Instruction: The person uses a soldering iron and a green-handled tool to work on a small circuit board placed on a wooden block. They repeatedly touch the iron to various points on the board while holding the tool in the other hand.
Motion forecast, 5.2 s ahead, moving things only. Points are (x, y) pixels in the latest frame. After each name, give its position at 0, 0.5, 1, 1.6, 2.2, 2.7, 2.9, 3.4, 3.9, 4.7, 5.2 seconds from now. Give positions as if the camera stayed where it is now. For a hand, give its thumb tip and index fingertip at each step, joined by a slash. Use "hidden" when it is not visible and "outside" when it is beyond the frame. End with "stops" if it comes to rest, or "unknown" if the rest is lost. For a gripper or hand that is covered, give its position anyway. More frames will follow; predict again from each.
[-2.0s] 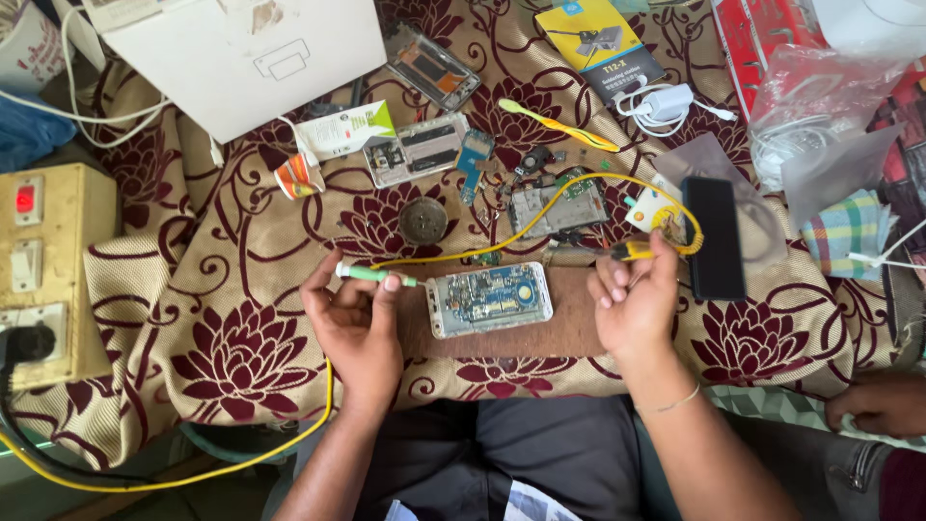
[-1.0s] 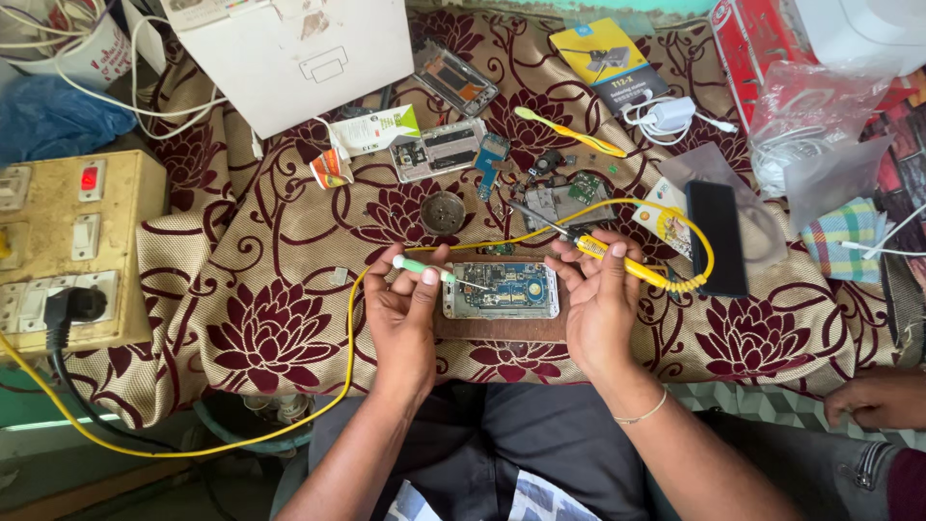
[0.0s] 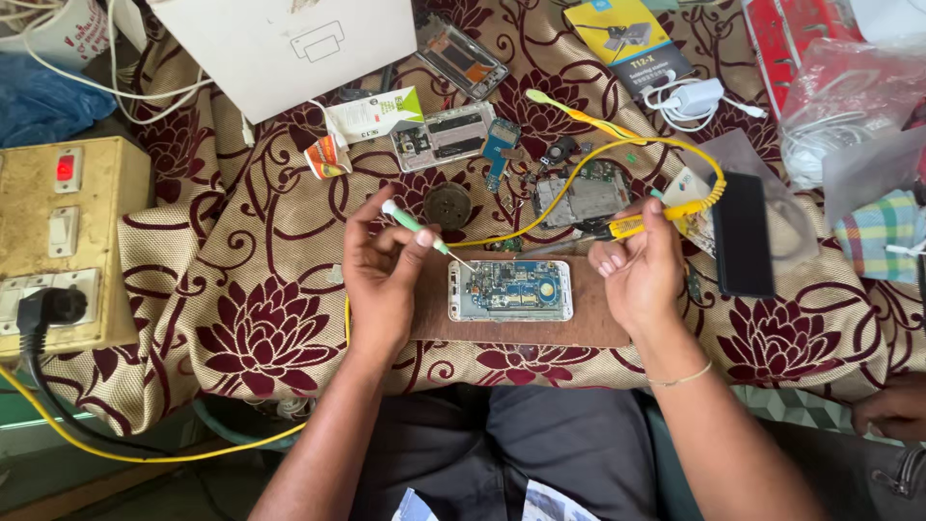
yellow soldering iron: (639, 223) (620, 240) (612, 243) (610, 247) (607, 250) (607, 252) (607, 255) (608, 255) (604, 257) (604, 261) (602, 266)
green-handled screwdriver: (422, 232) (441, 239) (448, 241) stops
left hand: (428, 237)/(391, 193) (460, 254)/(426, 203) (466, 259)/(433, 207) (469, 263)/(436, 211) stops
right hand: (662, 205)/(628, 222) (638, 217)/(617, 237) (629, 220)/(609, 241) (626, 225)/(607, 243) (625, 229)/(607, 245) (624, 233)/(606, 248) (624, 232)/(608, 248) (626, 235)/(609, 251) (623, 239)/(608, 251) (620, 244)/(606, 255) (618, 250)/(605, 257)

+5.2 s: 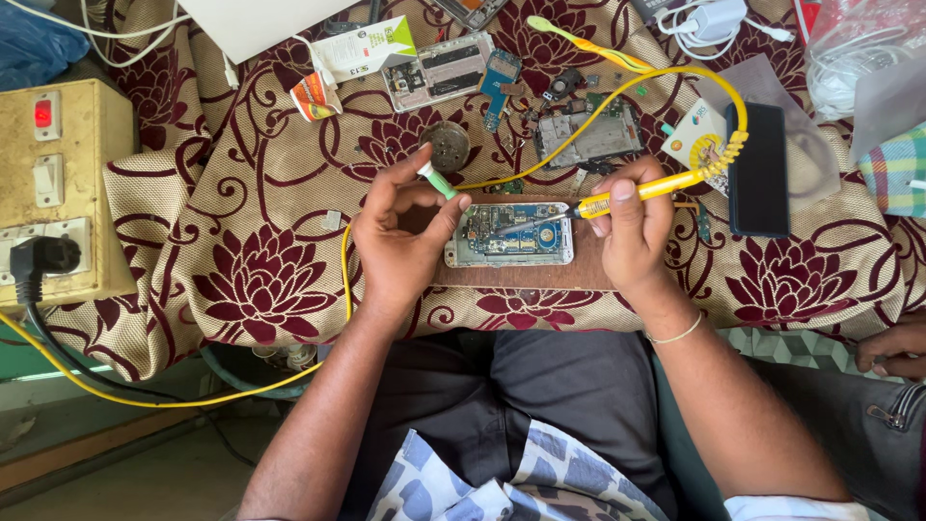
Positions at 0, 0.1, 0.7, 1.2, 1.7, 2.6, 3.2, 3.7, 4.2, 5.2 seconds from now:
yellow soldering iron: (608, 203) (607, 205) (609, 210) (612, 210) (601, 225) (619, 123) (490, 101) (579, 83) (576, 159) (551, 181)
right hand: (625, 184)/(612, 194) (622, 188)/(612, 197) (623, 192)/(612, 203) (630, 191)/(621, 202) (607, 211)/(604, 212) (620, 96)/(616, 117) (472, 90)/(488, 105) (577, 47)/(580, 60) (570, 132)/(579, 154) (530, 167)/(549, 180)

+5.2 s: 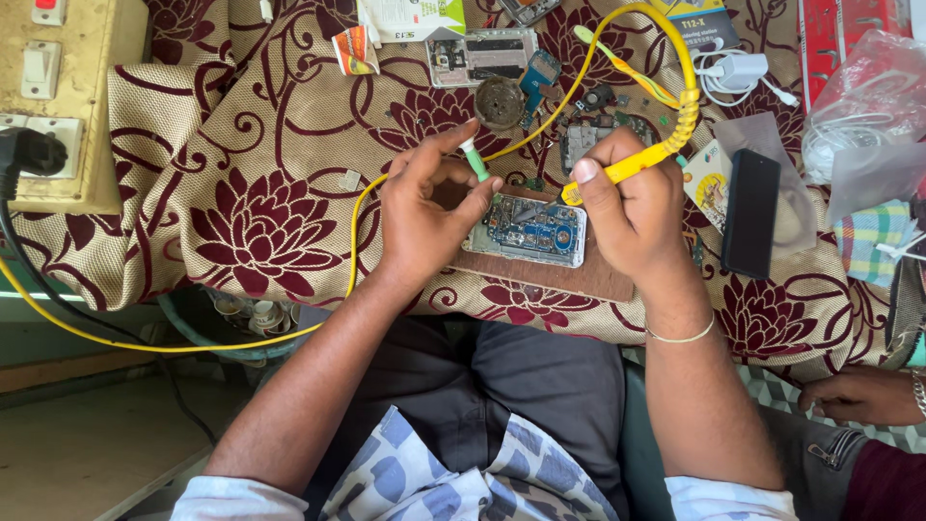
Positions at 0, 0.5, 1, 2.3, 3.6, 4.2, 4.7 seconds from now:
yellow soldering iron: (596, 181) (594, 185) (593, 190) (592, 196) stops
right hand: (582, 163)/(591, 180) (579, 165)/(591, 184) (575, 172)/(588, 191) (568, 179)/(581, 197) (563, 186)/(580, 204) (571, 183)/(589, 203) (572, 181)/(589, 202)

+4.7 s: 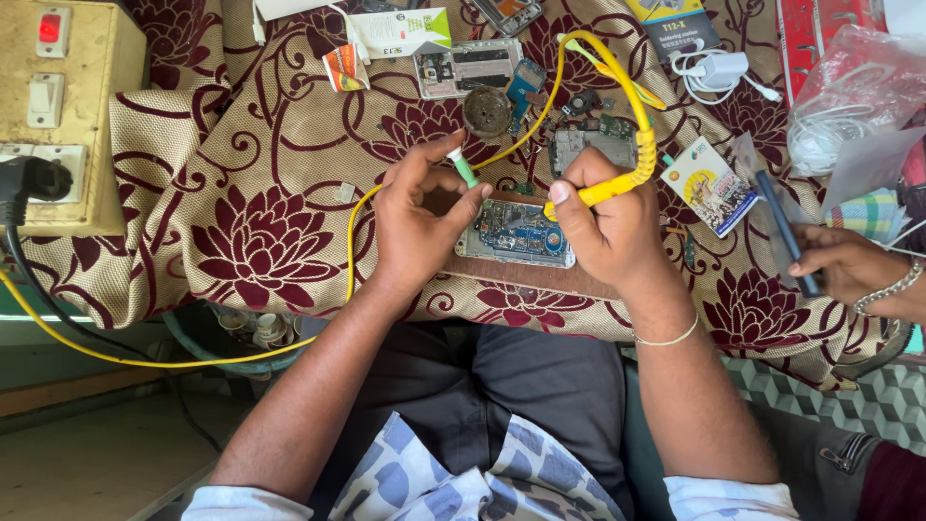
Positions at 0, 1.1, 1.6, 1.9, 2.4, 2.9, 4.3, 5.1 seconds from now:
yellow soldering iron: (579, 200) (627, 200) (629, 203) (628, 204) (623, 208) (634, 200) (625, 200) (620, 198)
green-handled screwdriver: (466, 172) (469, 164) (468, 168) (468, 166) (469, 166) (452, 159) (456, 167) (456, 167)
left hand: (485, 191)/(459, 137) (485, 184)/(460, 129) (484, 183)/(457, 132) (486, 184)/(460, 131) (487, 187)/(459, 134) (474, 166)/(434, 119) (480, 176)/(442, 136) (479, 178)/(443, 135)
right hand: (555, 185)/(573, 204) (616, 186)/(608, 196) (629, 187)/(623, 196) (630, 189)/(628, 197) (624, 192)/(617, 201) (637, 184)/(622, 194) (628, 181)/(616, 193) (623, 179)/(613, 191)

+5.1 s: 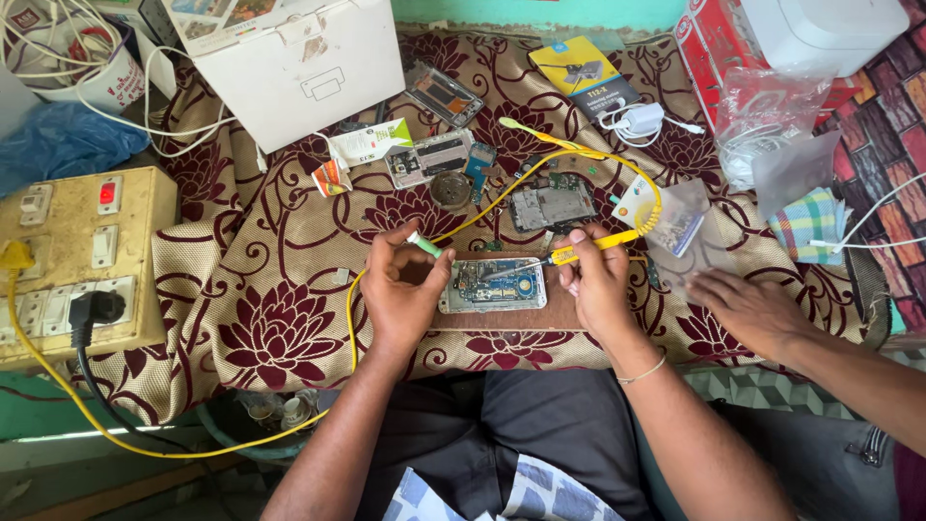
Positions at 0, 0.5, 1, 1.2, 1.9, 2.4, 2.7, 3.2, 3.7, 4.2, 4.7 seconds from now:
yellow soldering iron: (580, 250) (581, 250) (580, 244) (577, 246) (601, 250) (599, 251) (600, 249) (612, 239) (597, 244) (601, 248) (618, 233)
green-handled screwdriver: (430, 249) (431, 249) (420, 243) (421, 244) (420, 243) (427, 245) (424, 244) (377, 237) stops
left hand: (450, 254)/(415, 227) (450, 257)/(416, 228) (437, 246)/(397, 222) (438, 247)/(398, 222) (437, 245)/(400, 219) (446, 251)/(408, 217) (442, 251)/(403, 219) (383, 233)/(343, 224) (384, 233)/(344, 223) (385, 232)/(343, 222) (379, 229)/(335, 220)
right hand: (578, 235)/(574, 246) (580, 233)/(576, 244) (580, 229)/(567, 240) (579, 231)/(566, 242) (604, 232)/(603, 240) (601, 233)/(599, 240) (606, 232)/(600, 242) (620, 223)/(602, 234) (604, 226)/(593, 237) (604, 229)/(605, 236) (627, 220)/(607, 230)

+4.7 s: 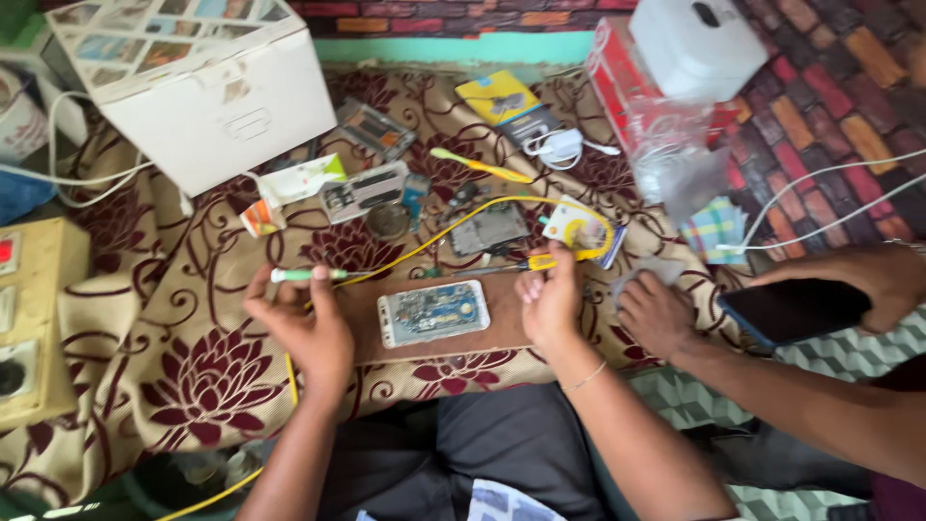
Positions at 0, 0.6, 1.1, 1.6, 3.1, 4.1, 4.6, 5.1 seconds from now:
yellow soldering iron: (553, 259) (551, 260) (541, 267) (526, 270) (515, 277) (515, 275) (514, 276) (511, 300)
green-handled screwdriver: (313, 275) (326, 270) (355, 280) (374, 283) stops
left hand: (319, 271)/(273, 266) (334, 275)/(286, 258) (369, 283)/(320, 257) (392, 293)/(355, 263) stops
right hand: (559, 246)/(543, 256) (554, 246)/(541, 257) (543, 253)/(530, 268) (527, 253)/(524, 266) (517, 259)/(510, 272) (515, 260)/(509, 272) (513, 262)/(510, 274) (508, 287)/(502, 301)

